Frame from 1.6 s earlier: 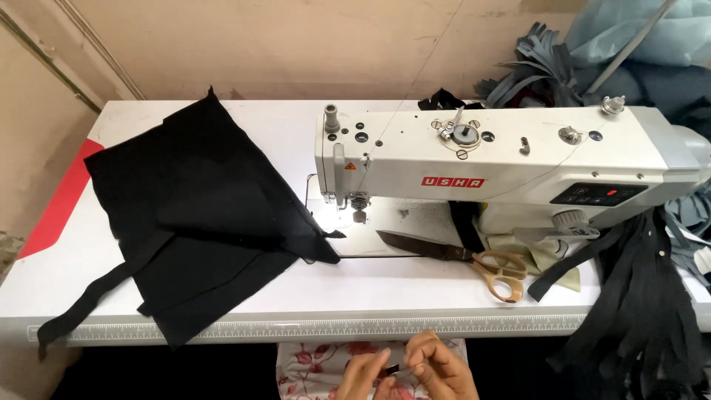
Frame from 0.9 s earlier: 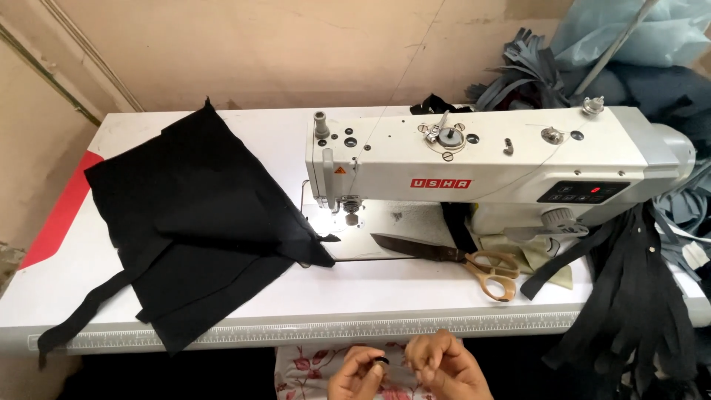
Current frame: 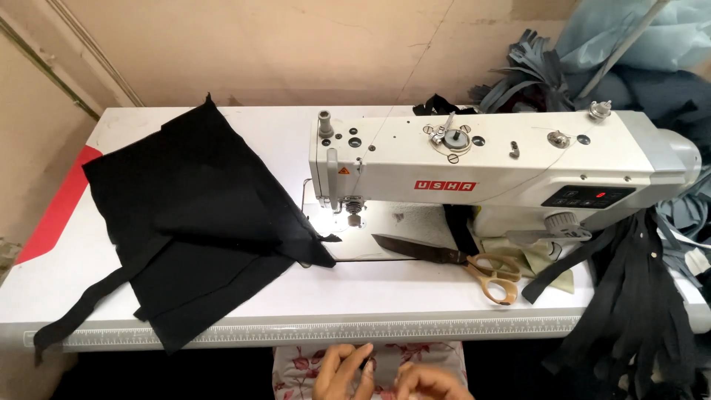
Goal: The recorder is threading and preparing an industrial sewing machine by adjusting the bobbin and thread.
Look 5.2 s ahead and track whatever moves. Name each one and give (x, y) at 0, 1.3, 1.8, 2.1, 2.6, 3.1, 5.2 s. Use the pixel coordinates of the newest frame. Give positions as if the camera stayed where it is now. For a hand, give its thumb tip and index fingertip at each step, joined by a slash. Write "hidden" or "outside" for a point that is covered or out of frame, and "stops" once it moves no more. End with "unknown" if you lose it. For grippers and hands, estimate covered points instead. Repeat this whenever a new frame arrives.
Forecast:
small metal bobbin with black thread: (368, 362) hidden hidden (403, 381) (399, 389) (384, 365) (360, 323)
left hand: (365, 366)/(363, 347) (399, 364)/(419, 342) unknown
right hand: (407, 399)/outside (453, 367)/(430, 325) (490, 361)/(461, 337) (489, 366)/(473, 370) (512, 347)/(488, 358) (460, 331)/(467, 334) unknown

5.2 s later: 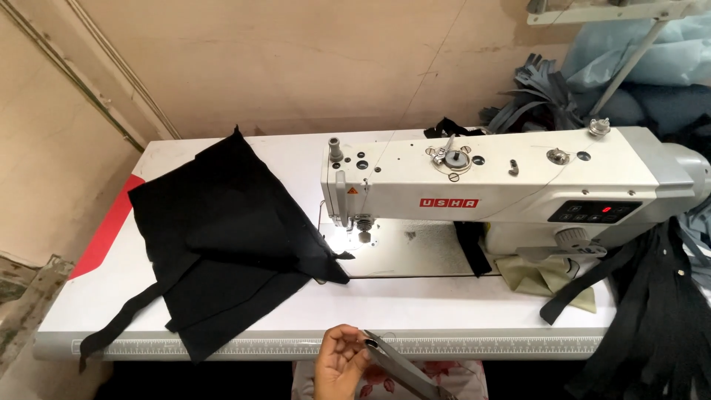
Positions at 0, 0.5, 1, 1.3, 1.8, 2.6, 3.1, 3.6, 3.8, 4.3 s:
small metal bobbin with black thread: (370, 343) (371, 343) (367, 345) (365, 343) (378, 347) (367, 337) (363, 334) (387, 352) stops
large brass-handled tailor scissors: hidden hidden (465, 355) (456, 291) (441, 268) stops
left hand: (368, 352)/(356, 332) (368, 351)/(361, 333) (364, 350)/(363, 332) (361, 347)/(364, 335) (375, 354)/(373, 341) (362, 344)/(365, 330) (357, 340)/(358, 323) (385, 360)/(380, 341) (382, 356)/(380, 341) (381, 356)/(378, 341)

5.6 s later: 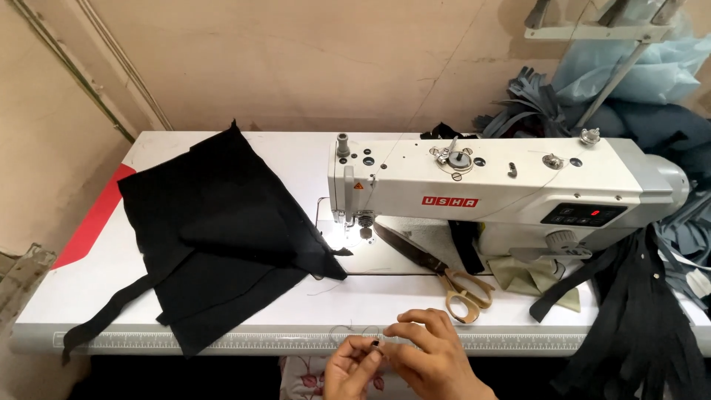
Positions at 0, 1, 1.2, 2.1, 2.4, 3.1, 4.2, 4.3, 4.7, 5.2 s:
small metal bobbin with black thread: (375, 343) (385, 352) (386, 355) (380, 356) (380, 354) (391, 360) (397, 375) (393, 373) (389, 375) (388, 369)
left hand: (373, 354)/(373, 346) (385, 356)/(378, 345) (383, 358)/(377, 347) (378, 363)/(373, 349) (381, 364)/(374, 348) (392, 362)/(385, 356) (400, 380)/(397, 375) (399, 380)/(394, 373) (394, 378)/(385, 368) (389, 373)/(386, 361)
right hand: (389, 358)/(387, 343) (401, 360)/(404, 353) (400, 367)/(407, 362) (392, 363)/(395, 353) (384, 371)/(392, 365) (413, 339)/(413, 342) (403, 368)/(405, 358) (409, 364)/(413, 364) (419, 356)/(422, 363) (406, 377)/(409, 376)

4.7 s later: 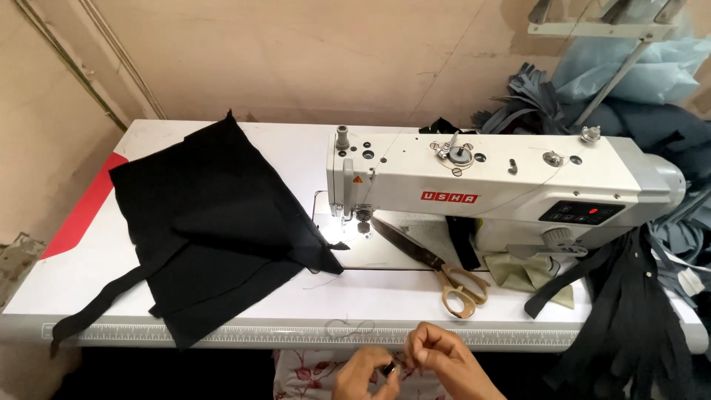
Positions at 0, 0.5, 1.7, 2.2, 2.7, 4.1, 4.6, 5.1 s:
small metal bobbin with black thread: (389, 368) (387, 362) (379, 349) (386, 358) (383, 354) (380, 355) (391, 368) (390, 364)
left hand: (394, 371)/(385, 361) (388, 366)/(386, 354) (370, 348)/(384, 351) (375, 347)/(386, 361) (383, 362)/(384, 347) (385, 361)/(384, 347) (391, 366)/(392, 356) (388, 367)/(393, 354)
right hand: (419, 350)/(423, 357) (406, 370)/(409, 370) (428, 365)/(433, 370) (404, 359)/(399, 337) (420, 357)/(420, 349) (404, 396)/(407, 387) (404, 368)/(403, 365) (402, 359)/(406, 354)

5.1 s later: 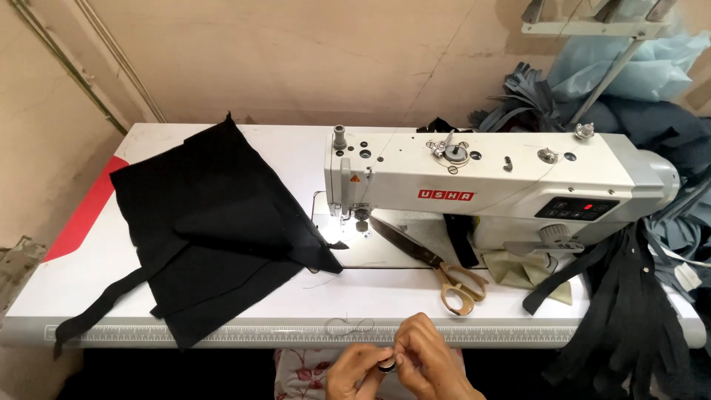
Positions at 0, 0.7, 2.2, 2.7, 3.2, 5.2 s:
small metal bobbin with black thread: (387, 366) (392, 354) (392, 367) (378, 358) (365, 346) hidden
left hand: (385, 368)/(389, 355) (378, 362)/(386, 341) (386, 368)/(390, 351) (374, 360)/(372, 349) (362, 350)/(357, 344) unknown
right hand: (398, 360)/(402, 355) (398, 355)/(408, 348) (399, 350)/(406, 344) (386, 375)/(384, 355) (409, 352)/(413, 358) (471, 124)/(472, 122)

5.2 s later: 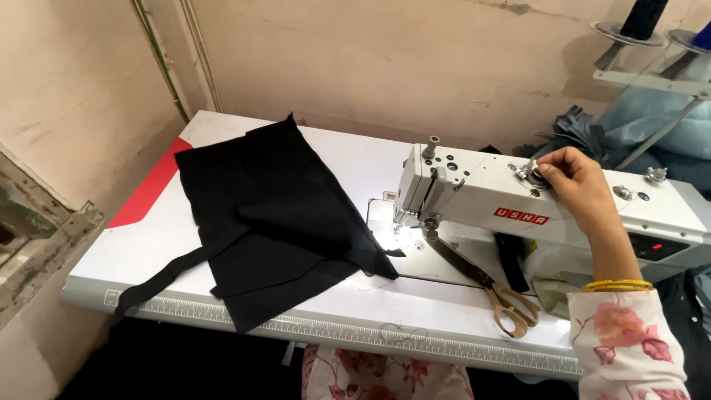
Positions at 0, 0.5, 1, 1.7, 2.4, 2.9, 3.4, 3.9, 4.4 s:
small metal bobbin with black thread: hidden hidden (464, 377) (439, 389) (420, 379) (433, 388) (420, 369) (422, 382) (431, 379)
right hand: (542, 169)/(541, 167) (549, 207)/(554, 198) (485, 375)/(492, 354) (453, 393)/(451, 369) (483, 370)/(486, 368) (455, 380)/(456, 377) (461, 363)/(460, 366) (488, 342)/(484, 349) (493, 340)/(478, 340)

